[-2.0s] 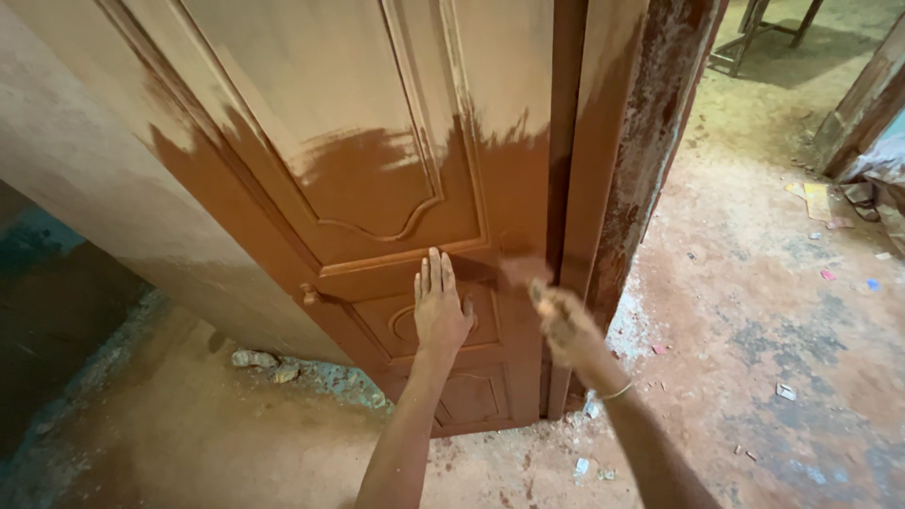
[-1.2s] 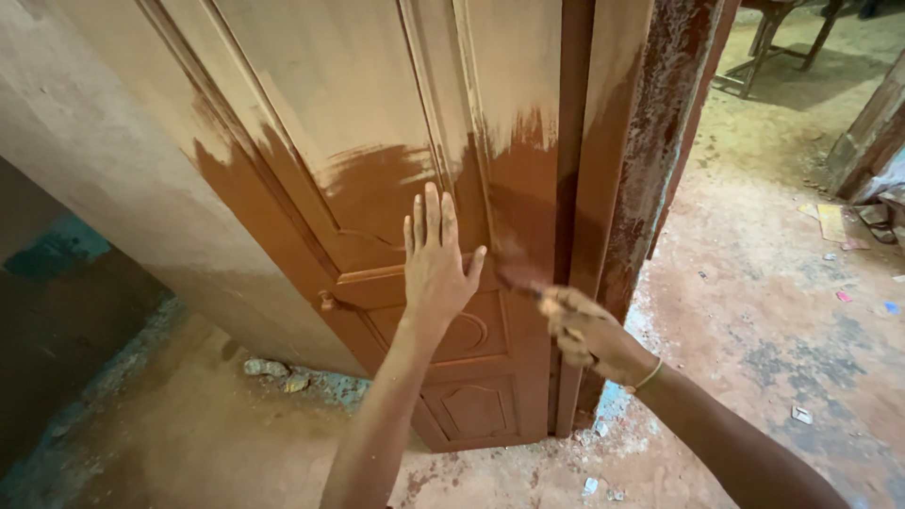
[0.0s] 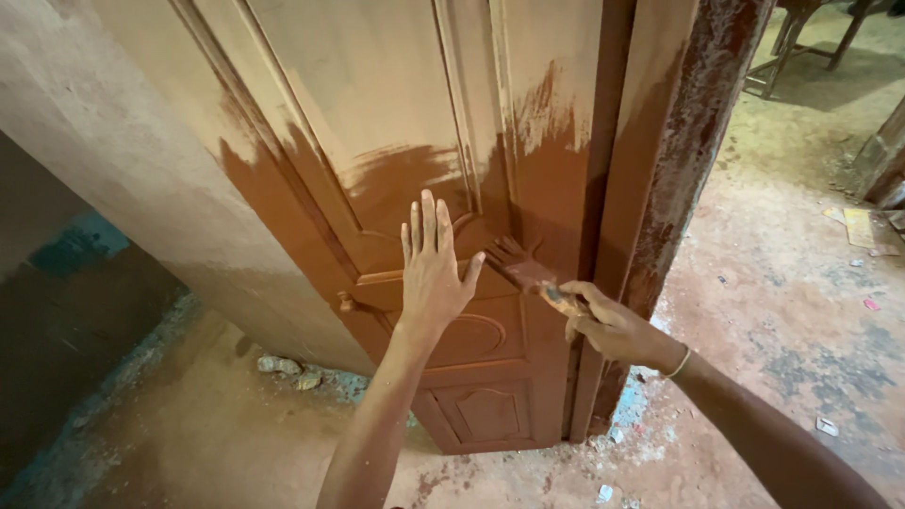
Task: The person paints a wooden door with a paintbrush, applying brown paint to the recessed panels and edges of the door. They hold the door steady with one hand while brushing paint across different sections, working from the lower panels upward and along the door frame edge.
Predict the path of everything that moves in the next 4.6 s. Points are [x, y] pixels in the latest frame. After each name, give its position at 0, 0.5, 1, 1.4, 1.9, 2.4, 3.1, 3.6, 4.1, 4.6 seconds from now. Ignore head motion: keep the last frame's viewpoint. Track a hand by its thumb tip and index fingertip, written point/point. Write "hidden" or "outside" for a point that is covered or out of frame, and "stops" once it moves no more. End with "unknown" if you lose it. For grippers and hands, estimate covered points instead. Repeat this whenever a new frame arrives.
wide paintbrush with wooden handle: [542, 284] [538, 274] [568, 127] [551, 204] [557, 242] [546, 105] [536, 102] [518, 252] [488, 219] [414, 136]
left hand: [481, 253]/[436, 200] [472, 256]/[428, 202] [470, 251]/[426, 197] [467, 252]/[422, 199] [463, 252]/[419, 198] [453, 252]/[409, 197] [442, 254]/[400, 202] [432, 256]/[388, 203] [406, 253]/[358, 199] [373, 241]/[322, 187]
right hand: [575, 318]/[561, 288] [572, 298]/[552, 277] [598, 184]/[573, 157] [592, 223]/[562, 213] [583, 249]/[553, 240] [577, 164]/[562, 135] [557, 153]/[551, 128] [551, 258]/[524, 255] [538, 270]/[505, 248] [476, 184]/[417, 147]

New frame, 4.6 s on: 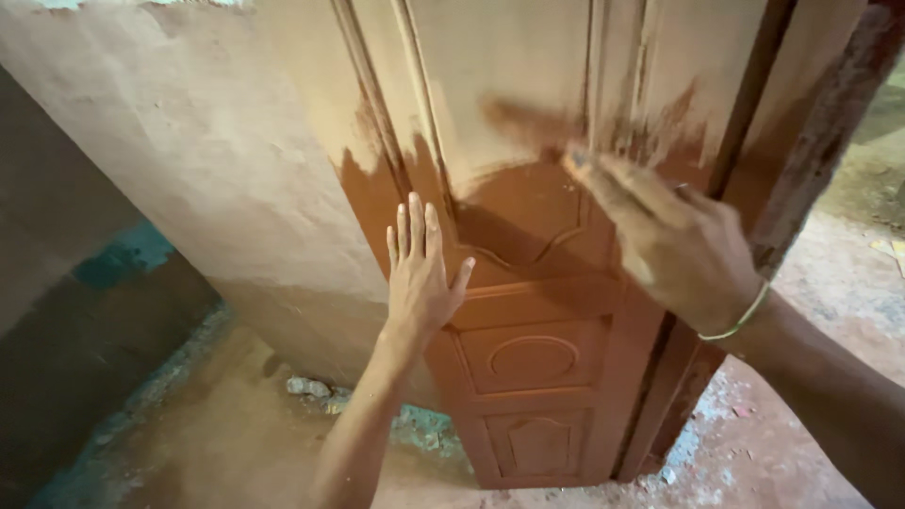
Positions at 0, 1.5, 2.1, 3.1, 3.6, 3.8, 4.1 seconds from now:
wide paintbrush with wooden handle: [568, 150] [554, 316] [475, 445] outside outside [458, 477] [564, 331]
left hand: [470, 261]/[425, 204] [453, 354]/[415, 309] outside/[385, 508] outside outside outside/[383, 495] [460, 361]/[424, 327]
right hand: [631, 202]/[577, 161] [595, 358]/[590, 324] [503, 459]/[486, 441] outside outside [477, 483]/[458, 471] [615, 360]/[586, 329]

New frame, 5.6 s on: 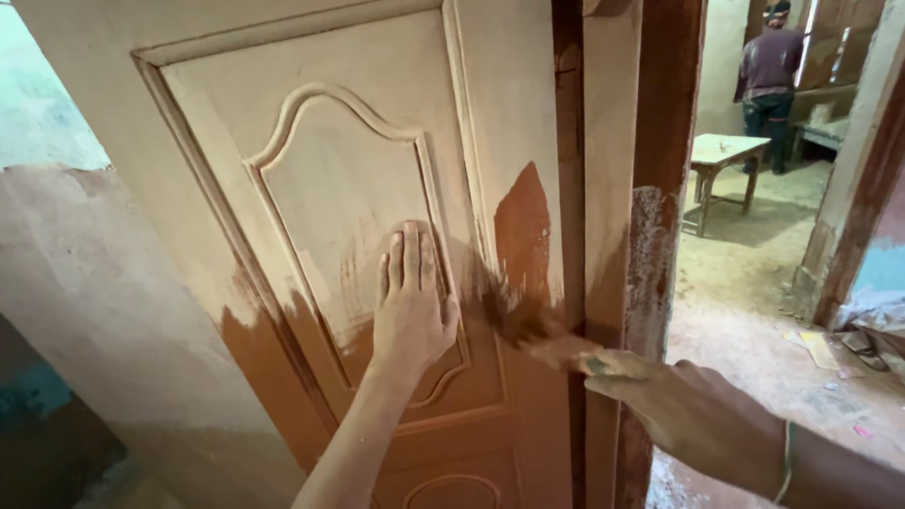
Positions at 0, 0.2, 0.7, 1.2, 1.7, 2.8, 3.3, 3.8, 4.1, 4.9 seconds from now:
wide paintbrush with wooden handle: [580, 356] [563, 322] [524, 261] [505, 271] [508, 312] [529, 388] [545, 215] [554, 304] [585, 196] [521, 374]
left hand: [450, 295]/[420, 233] [441, 298]/[420, 232] [437, 296]/[419, 232] [436, 302]/[416, 235] [427, 311]/[414, 240] [431, 309]/[417, 239] [434, 307]/[417, 236] [436, 305]/[418, 237] [439, 300]/[416, 235] [416, 347]/[398, 289]
right hand: [652, 403]/[593, 384] [605, 338]/[561, 324] [602, 313]/[532, 281] [543, 283]/[497, 256] [567, 338]/[502, 295] [543, 383]/[547, 405] [592, 280]/[555, 234] [606, 336]/[568, 312] [637, 266]/[597, 206] [571, 438]/[536, 387]

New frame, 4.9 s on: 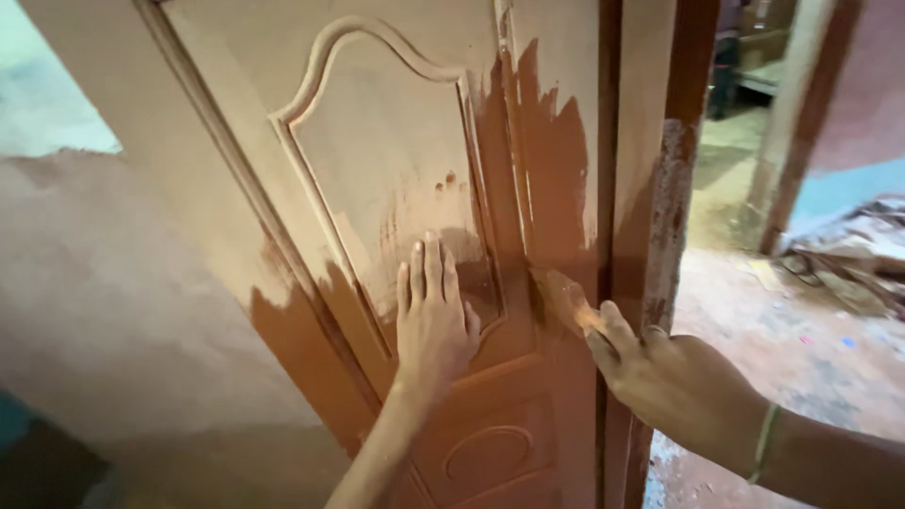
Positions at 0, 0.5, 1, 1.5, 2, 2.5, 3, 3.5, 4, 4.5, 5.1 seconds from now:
wide paintbrush with wooden handle: [583, 314] [549, 155] [572, 339] [626, 99] [653, 346] [671, 177] [687, 188] [660, 297] [737, 162] [699, 322] [689, 224]
left hand: [465, 303]/[442, 244] [473, 297]/[447, 240] [471, 304]/[448, 245] [480, 305]/[457, 245] [544, 298]/[517, 237] [575, 293]/[536, 238] [562, 291]/[526, 238] [591, 303]/[561, 247] [587, 312]/[558, 257] [595, 294]/[560, 241] [589, 298]/[549, 246]
right hand: [643, 366]/[601, 324] [602, 222]/[583, 194] [638, 371]/[583, 330] [673, 173]/[647, 118] [678, 350]/[629, 329] [747, 224]/[696, 173] [753, 213]/[704, 182] [711, 331]/[657, 283] [779, 221]/[764, 165] [726, 325]/[669, 299] [726, 244]/[689, 217]

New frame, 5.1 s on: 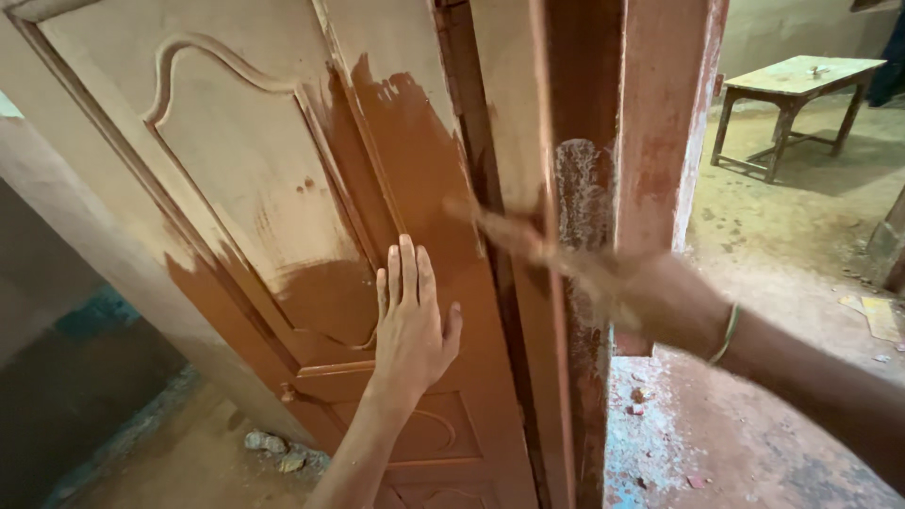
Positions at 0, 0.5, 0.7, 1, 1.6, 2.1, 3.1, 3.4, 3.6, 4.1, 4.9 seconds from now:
wide paintbrush with wooden handle: [544, 250] [552, 168] [549, 173] [556, 331] [547, 315] [548, 243] [546, 286] [551, 208] [566, 353] [569, 135] [545, 267]
left hand: [453, 306]/[416, 249] [455, 298]/[418, 243] [451, 298]/[415, 244] [450, 294]/[414, 239] [442, 298]/[408, 244] [449, 298]/[415, 243] [447, 295]/[417, 239] [455, 296]/[423, 238] [448, 296]/[417, 238] [438, 294]/[404, 240] [465, 296]/[433, 238]
right hand: [586, 279]/[542, 243] [605, 217]/[567, 165] [598, 237]/[567, 182] [579, 328]/[542, 323] [587, 322]/[541, 295] [587, 284]/[560, 242] [606, 305]/[555, 272] [601, 257]/[580, 213] [589, 353]/[586, 354] [640, 183]/[610, 169] [594, 335]/[600, 307]

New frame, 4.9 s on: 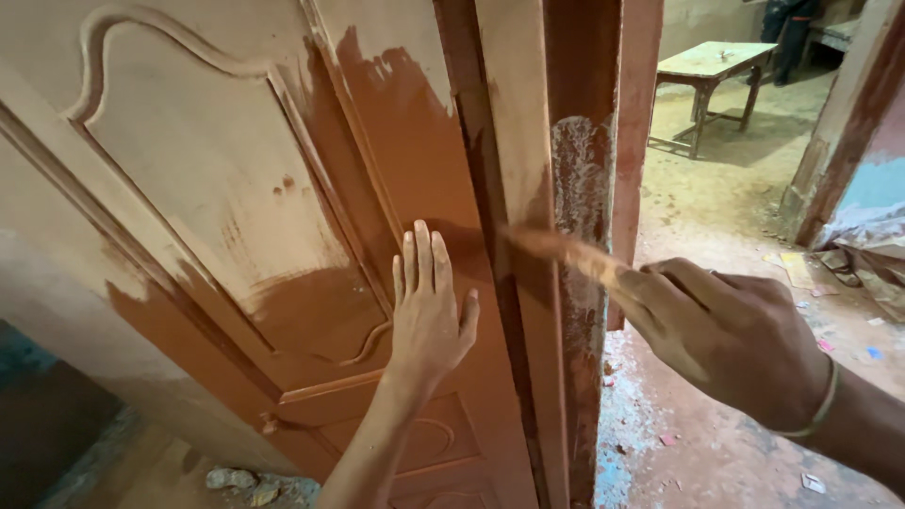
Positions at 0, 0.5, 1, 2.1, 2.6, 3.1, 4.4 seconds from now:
wide paintbrush with wooden handle: [568, 250] [545, 266] [525, 315] [524, 324] [506, 189] [518, 167] [543, 326]
left hand: [470, 291]/[431, 233] [467, 302]/[431, 247] [480, 319]/[452, 261] [473, 302]/[443, 245] [476, 292]/[442, 232] [471, 278]/[437, 219] [482, 291]/[445, 231]
right hand: [630, 314]/[634, 284] [549, 334]/[544, 320] [522, 353]/[528, 336] [505, 333]/[517, 329] [496, 218]/[504, 176] [511, 179]/[524, 173] [542, 327]/[549, 324]

